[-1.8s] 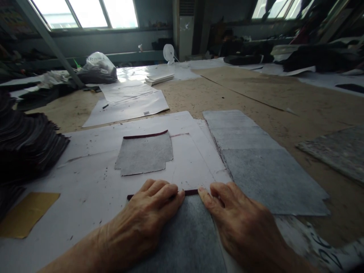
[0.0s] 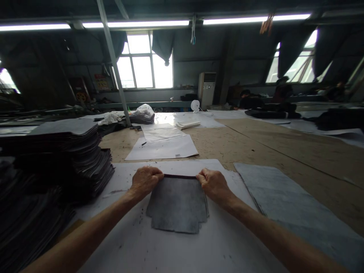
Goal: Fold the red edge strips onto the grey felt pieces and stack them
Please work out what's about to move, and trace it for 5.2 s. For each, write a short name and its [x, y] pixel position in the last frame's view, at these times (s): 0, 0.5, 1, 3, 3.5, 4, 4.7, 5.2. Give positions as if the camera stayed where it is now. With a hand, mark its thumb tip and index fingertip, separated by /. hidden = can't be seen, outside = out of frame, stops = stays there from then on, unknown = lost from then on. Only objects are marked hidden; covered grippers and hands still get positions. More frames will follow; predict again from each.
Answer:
grey felt piece with red edge: [307, 224] [307, 224] [307, 224] outside outside outside outside outside
left hand: [164, 174]/[162, 176] [163, 176]/[160, 175] [163, 174]/[161, 174] outside/[288, 250] [249, 215]/[252, 233] [192, 266]/[203, 260] outside outside
right hand: [196, 175]/[199, 179] [196, 174]/[199, 176] [224, 202]/[221, 200] unknown

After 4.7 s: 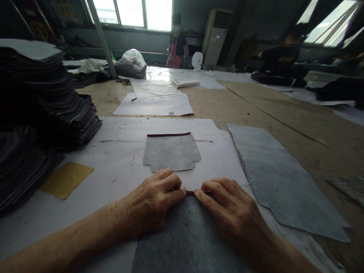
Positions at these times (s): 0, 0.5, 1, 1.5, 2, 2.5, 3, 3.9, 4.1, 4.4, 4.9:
grey felt piece with red edge: [185, 239] [181, 242] [174, 236] [167, 231] [167, 222] [166, 219] [165, 217] [176, 233] [184, 234] [200, 236] [200, 228]
left hand: [170, 198]/[187, 199] [172, 198]/[188, 198] [156, 189]/[175, 192] [157, 196]/[169, 199] [143, 191]/[157, 194] [140, 218]/[154, 207] [136, 204]/[150, 192] [131, 194]/[141, 185] [166, 190]/[172, 178] [212, 195]/[223, 195] [210, 197]/[228, 201]
right hand: [209, 199]/[196, 193] [206, 205]/[194, 203] [197, 204]/[187, 198] [190, 202]/[177, 191] [178, 200]/[165, 191] [173, 197]/[157, 189] [178, 201]/[158, 185] [243, 238]/[218, 219] [239, 237]/[214, 216] [251, 236]/[228, 208] [245, 225]/[223, 203]

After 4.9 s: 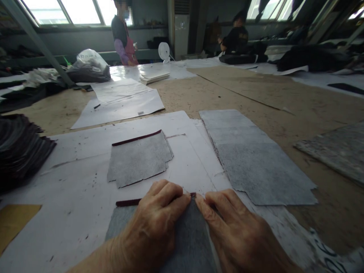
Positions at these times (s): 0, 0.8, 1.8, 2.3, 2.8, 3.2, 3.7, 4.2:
grey felt piece with red edge: [166, 244] [169, 247] outside [147, 251] [135, 165] [140, 160] [139, 165] [129, 167]
left hand: [177, 202]/[197, 199] [190, 214]/[202, 209] [151, 222]/[177, 202] [146, 202]/[154, 208] [115, 141]/[121, 143] [118, 141]/[125, 143] [122, 141]/[127, 145] [117, 137]/[120, 129]
right hand: [218, 220]/[196, 202] [220, 216]/[198, 198] [213, 188]/[204, 184] [195, 191]/[201, 203] [151, 126]/[158, 129] [154, 126]/[158, 126] [156, 132]/[159, 133] [243, 188]/[237, 176]

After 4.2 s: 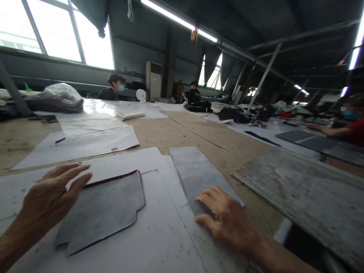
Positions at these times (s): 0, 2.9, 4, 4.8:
grey felt piece with red edge: [213, 193] outside outside outside
left hand: [89, 178]/[93, 169] [138, 257]/[134, 239] [125, 257]/[135, 252] [118, 271]/[134, 271]

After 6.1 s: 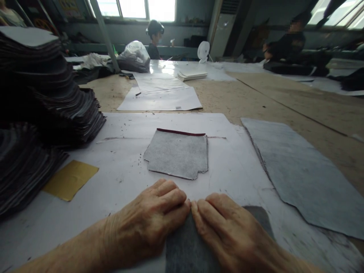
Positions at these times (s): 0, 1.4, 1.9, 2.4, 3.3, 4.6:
grey felt piece with red edge: [208, 250] [218, 254] [230, 254] [225, 251] [231, 261] [204, 215]
right hand: [214, 221]/[195, 218] [319, 266]/[271, 232] [311, 262]/[272, 221] [303, 257]/[261, 216] [322, 226]/[303, 218] [229, 184]/[231, 198]

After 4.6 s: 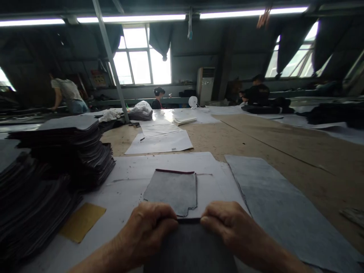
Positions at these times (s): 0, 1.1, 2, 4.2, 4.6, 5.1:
grey felt piece with red edge: [191, 252] [174, 207] [162, 202] stops
grey felt piece with red edge: [301, 231] [301, 231] [301, 231] outside outside outside
left hand: [173, 221]/[173, 232] [161, 180]/[161, 182] [148, 174]/[150, 170] [197, 255]/[205, 252] [194, 245]/[212, 256] [197, 260]/[208, 266]
right hand: [205, 217]/[208, 230] [185, 174]/[188, 174] [288, 254]/[280, 240] outside [237, 260]/[224, 260] outside/[217, 267]

